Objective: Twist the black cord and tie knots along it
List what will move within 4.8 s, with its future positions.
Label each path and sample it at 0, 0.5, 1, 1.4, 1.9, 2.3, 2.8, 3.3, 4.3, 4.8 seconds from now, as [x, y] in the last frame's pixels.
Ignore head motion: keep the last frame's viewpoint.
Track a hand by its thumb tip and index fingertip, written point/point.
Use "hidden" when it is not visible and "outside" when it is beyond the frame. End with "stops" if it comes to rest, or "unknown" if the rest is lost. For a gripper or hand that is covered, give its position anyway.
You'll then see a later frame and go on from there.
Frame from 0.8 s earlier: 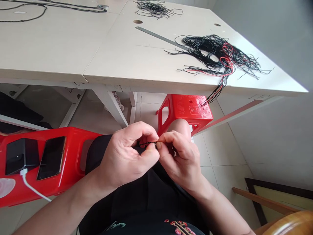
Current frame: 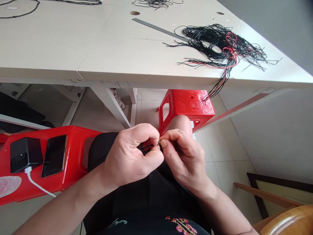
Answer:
left hand: [156, 147]/[153, 152] [156, 140]/[159, 138] [155, 140]/[158, 144] [154, 141]/[157, 148] [157, 142]/[155, 147] [158, 147]/[157, 151] [158, 147]/[159, 146] [152, 150]/[151, 154] [156, 139]/[157, 145] [156, 139]/[155, 146]
right hand: [164, 140]/[161, 147] [161, 140]/[162, 139] [163, 142]/[165, 145] [164, 141]/[165, 146] [162, 144]/[163, 147] [163, 146]/[164, 149] [162, 144]/[164, 150] [158, 145]/[160, 151] [160, 143]/[163, 144] [160, 144]/[160, 144]

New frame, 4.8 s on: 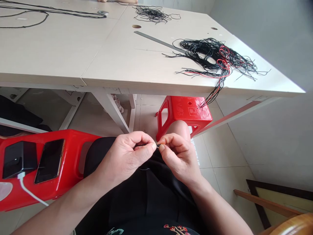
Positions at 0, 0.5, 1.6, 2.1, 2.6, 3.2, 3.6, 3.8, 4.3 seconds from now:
thin black knotted cord: [157, 146] [156, 145] [155, 145] [156, 149] [156, 149] [156, 147] [155, 148] [155, 151] [153, 151]
left hand: [154, 144]/[153, 151] [154, 143]/[152, 154] [150, 145]/[150, 151] [152, 146]/[149, 156] [153, 145]/[149, 156] [148, 148]/[151, 150] [147, 151]/[151, 159] [148, 151]/[151, 161] [146, 151]/[150, 157]
right hand: [159, 149]/[158, 149] [158, 148]/[160, 150] [161, 148]/[157, 146] [159, 151]/[156, 157] [160, 149]/[157, 154] [162, 150]/[162, 157] [161, 150]/[159, 160] stops

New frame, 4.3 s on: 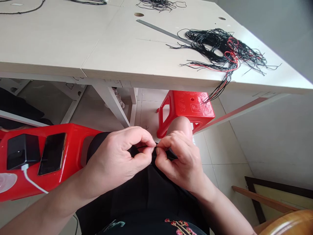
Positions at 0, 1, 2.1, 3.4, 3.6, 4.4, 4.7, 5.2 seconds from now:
left hand: [148, 146]/[152, 151] [147, 144]/[155, 128] [151, 142]/[156, 149] [146, 146]/[148, 159] [146, 146]/[148, 157] [145, 151]/[146, 161] [144, 151]/[144, 160] [147, 144]/[148, 147]
right hand: [162, 146]/[160, 155] [162, 143]/[159, 148] [164, 141]/[161, 152] [158, 147]/[154, 157] [159, 147]/[157, 155] [158, 150]/[157, 160] [158, 152]/[160, 160] [160, 145]/[159, 149]

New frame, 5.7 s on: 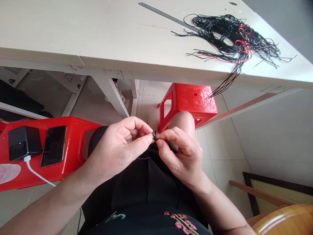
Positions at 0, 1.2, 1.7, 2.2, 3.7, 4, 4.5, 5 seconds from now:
thin black knotted cord: [155, 137] [159, 137] [161, 138] [160, 137] [157, 141] [155, 141] stops
left hand: [153, 136]/[150, 137] [156, 138]/[158, 121] [157, 139]/[160, 124] [156, 138]/[155, 125] [148, 142]/[153, 134] [145, 143]/[151, 130] [151, 144]/[154, 139] [148, 142]/[155, 135]
right hand: [161, 139]/[157, 144] [165, 138]/[163, 143] [165, 138]/[166, 145] [162, 140]/[160, 142] [160, 144]/[156, 136] [160, 144]/[160, 149] [158, 143]/[156, 146] [159, 145]/[158, 150]

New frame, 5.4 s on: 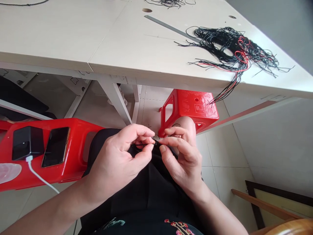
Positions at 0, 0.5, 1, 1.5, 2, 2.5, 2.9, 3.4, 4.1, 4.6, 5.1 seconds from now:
thin black knotted cord: [156, 143] [158, 142] [159, 148] [158, 144] [161, 144] [162, 141] [162, 141] [163, 142] [159, 143] [156, 138] [156, 141]
left hand: [150, 145]/[153, 138] [149, 146]/[158, 142] [156, 149]/[154, 137] [151, 147]/[158, 138] [161, 145]/[155, 136] [160, 141]/[158, 132] [157, 144]/[159, 131] [163, 143]/[166, 137] [157, 136]/[145, 136] [154, 136]/[150, 144] [153, 137]/[158, 149]
right hand: [164, 145]/[160, 147] [162, 147]/[160, 155] [166, 151]/[165, 160] [162, 147]/[161, 152] [166, 149]/[167, 156] [167, 142]/[164, 148] [167, 143]/[164, 148] [169, 141]/[165, 153] [166, 141]/[163, 157] [159, 148]/[160, 143] [155, 149]/[159, 149]

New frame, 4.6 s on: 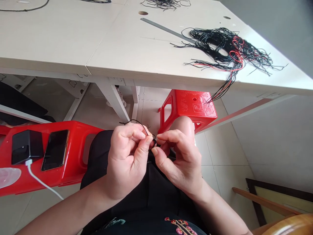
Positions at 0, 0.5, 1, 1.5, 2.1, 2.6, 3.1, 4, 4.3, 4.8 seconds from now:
thin black knotted cord: [154, 138] [154, 141] [154, 132] [155, 137] [157, 139] [156, 142] [156, 144] [154, 146] [156, 150] [159, 144]
left hand: [152, 136]/[148, 144] [151, 137]/[156, 149] [157, 134]/[148, 128] [155, 142]/[149, 131] [157, 138]/[152, 133] [155, 142]/[155, 141] [155, 147]/[158, 143] [152, 149]/[155, 150] [153, 151]/[156, 157] [155, 145]/[155, 149]
right hand: [157, 148]/[157, 142] [154, 149]/[157, 148] [158, 143]/[157, 131] [157, 141]/[156, 142] [157, 142]/[159, 141] [157, 146]/[160, 146] [158, 152]/[160, 151] [156, 147]/[158, 150] [156, 148]/[159, 152] [164, 140]/[165, 142]

